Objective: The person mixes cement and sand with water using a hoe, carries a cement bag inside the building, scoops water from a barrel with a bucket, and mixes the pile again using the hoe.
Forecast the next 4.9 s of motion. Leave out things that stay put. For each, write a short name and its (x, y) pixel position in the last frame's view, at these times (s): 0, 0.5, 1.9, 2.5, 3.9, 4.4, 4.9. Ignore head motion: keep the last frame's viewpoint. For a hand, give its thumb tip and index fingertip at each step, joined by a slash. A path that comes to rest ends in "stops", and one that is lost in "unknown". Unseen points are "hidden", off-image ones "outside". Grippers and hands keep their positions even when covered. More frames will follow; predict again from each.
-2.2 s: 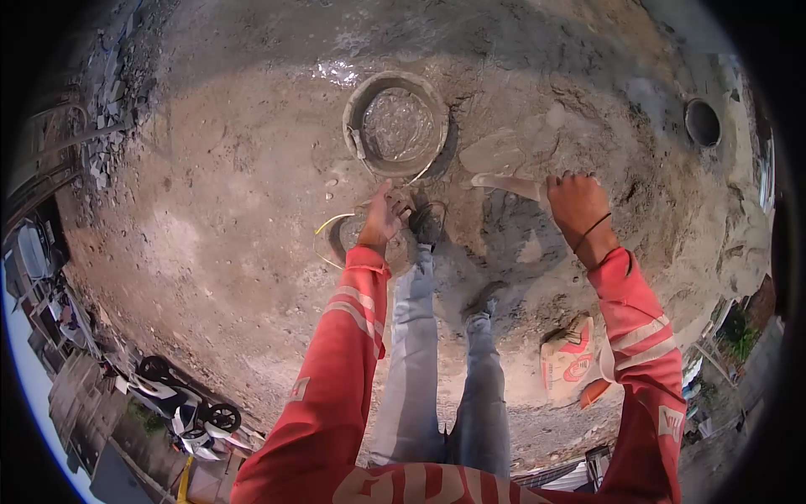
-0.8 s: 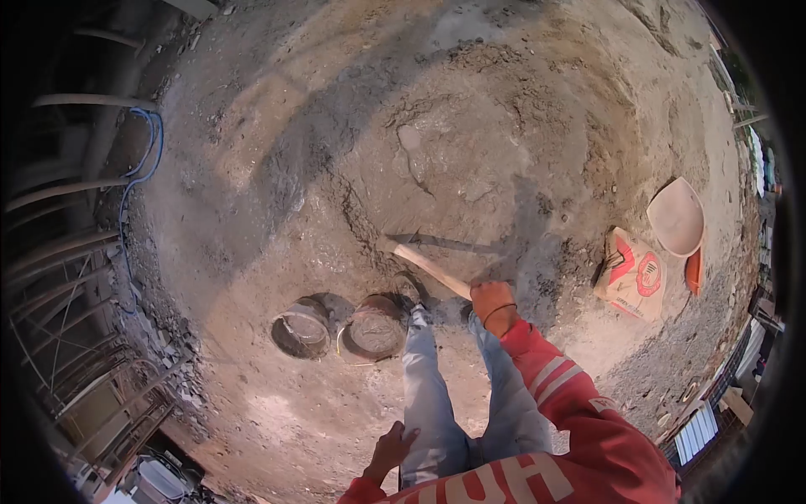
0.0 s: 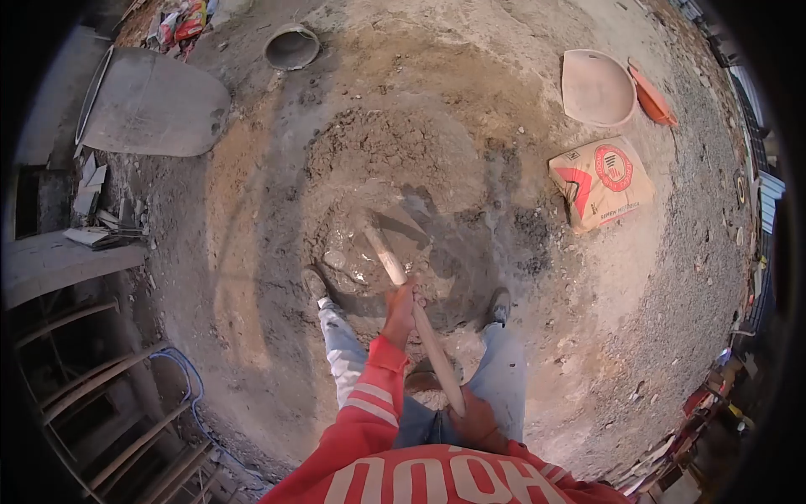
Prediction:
wooden-handled hoe: (398, 277) (368, 121) (468, 133) (429, 221) (461, 220) (438, 249) (483, 149)
left hand: (416, 278)/(414, 283) (386, 134)/(374, 128) (475, 156)/(459, 140) (438, 231)/(429, 227) (463, 243)/(455, 234) (451, 279)/(445, 276) (484, 174)/(472, 153)
right hand: (448, 410)/(458, 395) (380, 229)/(388, 219) (446, 202)/(456, 195) (410, 317)/(423, 310) (433, 313)/(444, 309) (413, 368)/(423, 363) (462, 205)/(469, 203)

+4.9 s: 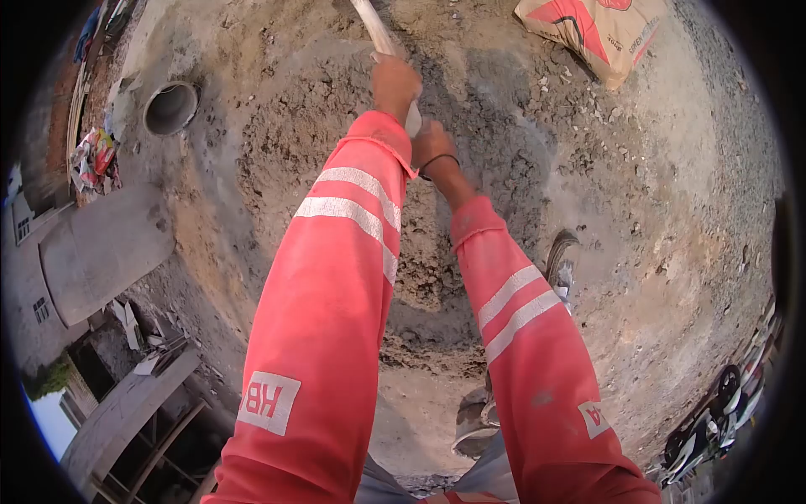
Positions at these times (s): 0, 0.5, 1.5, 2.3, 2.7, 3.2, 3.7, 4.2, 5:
wooden-handled hoe: (380, 38) (385, 180) outside (366, 92) (413, 260) (371, 13) outside (439, 73) (395, 170)
left hand: (415, 71)/(376, 56) (413, 203)/(399, 200) (354, 339)/(344, 323) (384, 182)/(386, 181) (440, 311)/(436, 321) (388, 121)/(337, 73) (398, 321)/(385, 302) (410, 237)/(398, 216) (461, 243)/(442, 224)
right hand: (407, 138)/(419, 128) (419, 359)/(432, 344) (366, 13)/(392, 37) (400, 194)/(429, 202) (433, 422)/(446, 414) (430, 194)/(448, 175) (459, 29)/(483, 67) (467, 186)/(492, 218) (458, 369)/(472, 356)

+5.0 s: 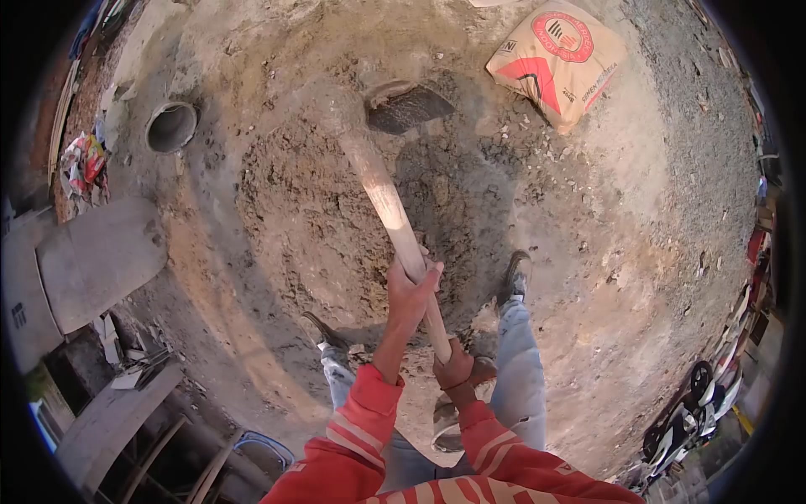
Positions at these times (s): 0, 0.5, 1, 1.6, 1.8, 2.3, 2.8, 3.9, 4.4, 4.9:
wooden-handled hoe: (393, 214) (447, 81) (435, 158) (404, 344) (412, 310) (531, 179) (452, 279) (273, 252) (337, 351) (245, 269)
left hand: (439, 264)/(427, 253) (431, 287)/(418, 274) (386, 298)/(377, 286) (424, 342)/(419, 345) (441, 311)/(434, 316) (536, 180)/(532, 184) (461, 296)/(456, 300) (300, 254)/(288, 256) (354, 369)/(353, 371) (267, 275)/(251, 275)
right hand: (436, 355)/(446, 344) (483, 120)/(484, 114) (463, 244)/(473, 231) (441, 462)/(451, 448) (468, 430)/(476, 416) (545, 274)/(550, 263) (450, 398)/(461, 386) (338, 351)/(344, 335) (437, 447)/(441, 438) (296, 324)/(300, 312)

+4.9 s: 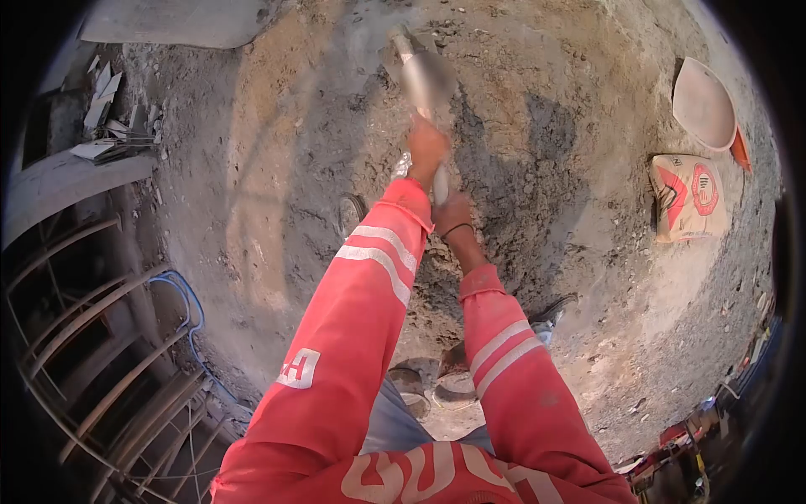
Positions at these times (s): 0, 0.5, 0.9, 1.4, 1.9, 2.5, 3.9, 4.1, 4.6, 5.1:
wooden-handled hoe: (422, 107) (468, 261) (344, 191) (354, 119) (424, 270) (412, 22) (406, 50) outside (433, 6) (475, 109)
left hand: (441, 134)/(414, 118) (487, 268)/(484, 273) (365, 195)/(359, 196) (382, 133)/(361, 130) (449, 273)/(446, 276) (444, 41)/(402, 32) (391, 94)/(379, 78) (299, 146)/(298, 133) (349, 126)/(350, 117) (486, 146)/(464, 126)
right hand: (429, 204)/(438, 197) (501, 407)/(509, 392) (438, 334)/(446, 320) (381, 199)/(390, 187) (493, 402)/(504, 388) (460, 159)/(473, 139) (442, 192)/(466, 192) (423, 24)/(438, 42) (454, 39)/(459, 71) (464, 207)/(472, 224)

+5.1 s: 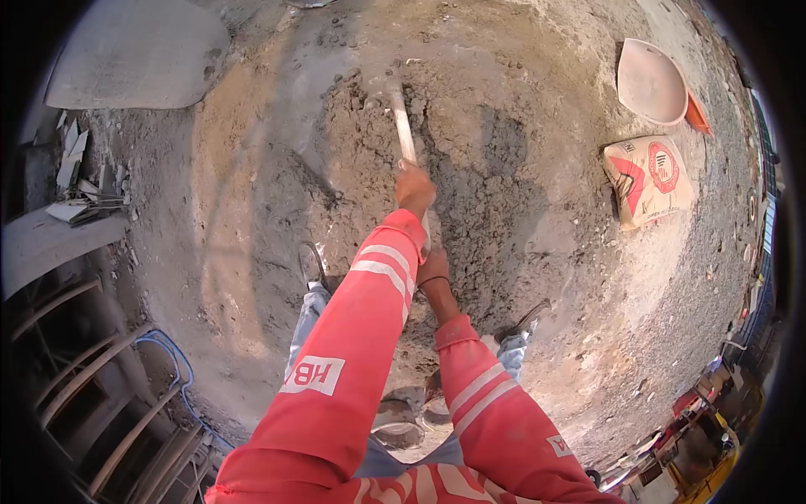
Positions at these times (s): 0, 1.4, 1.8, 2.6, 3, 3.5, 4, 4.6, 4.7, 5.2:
wooden-handled hoe: (407, 145) (313, 131) (341, 230) (323, 86) (344, 118) (382, 275) (350, 260) (300, 180) (317, 207) (429, 373)
left hand: (422, 180)/(399, 164) (333, 141)/(308, 140) (362, 230)/(360, 234) (341, 90)/(323, 87) (368, 138)/(347, 133) (398, 262)/(396, 266) (364, 255)/(361, 262) (323, 199)/(296, 191) (343, 227)/(325, 223) (421, 346)/(417, 352)
right hand: (410, 243)/(422, 256) (334, 221)/(344, 209) (403, 363)/(415, 342) (349, 174)/(358, 161) (360, 203)/(369, 195) (450, 423)/(461, 406) (445, 387)/(452, 378) (321, 264)/(329, 251) (346, 302)/(355, 288) (529, 426)/(534, 414)

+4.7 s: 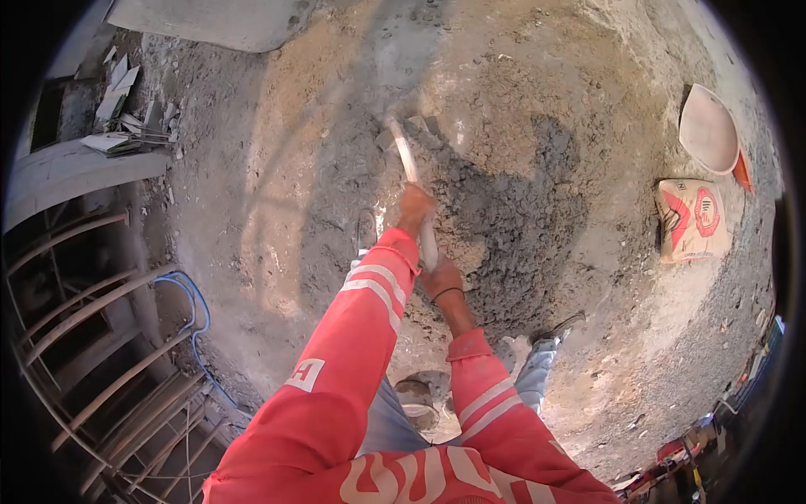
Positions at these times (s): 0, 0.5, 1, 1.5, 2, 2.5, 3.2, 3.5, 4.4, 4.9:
wooden-handled hoe: (411, 174) (490, 356) (462, 227) (488, 350) (414, 258) outside (697, 65) (643, 107) (517, 171) (532, 133)
left hand: (431, 199)/(411, 192) (491, 328)/(486, 334) (239, 269)/(241, 254) (155, 283)/(164, 284) (197, 75)/(203, 78) unknown
right hand: (424, 273)/(433, 261) (559, 424)/(566, 413) (520, 383)/(531, 362) (429, 418)/(449, 421) (373, 276)/(374, 282) outside outside/(633, 6) (595, 44)/(595, 61) (371, 176)/(386, 197) (360, 106)/(375, 127)

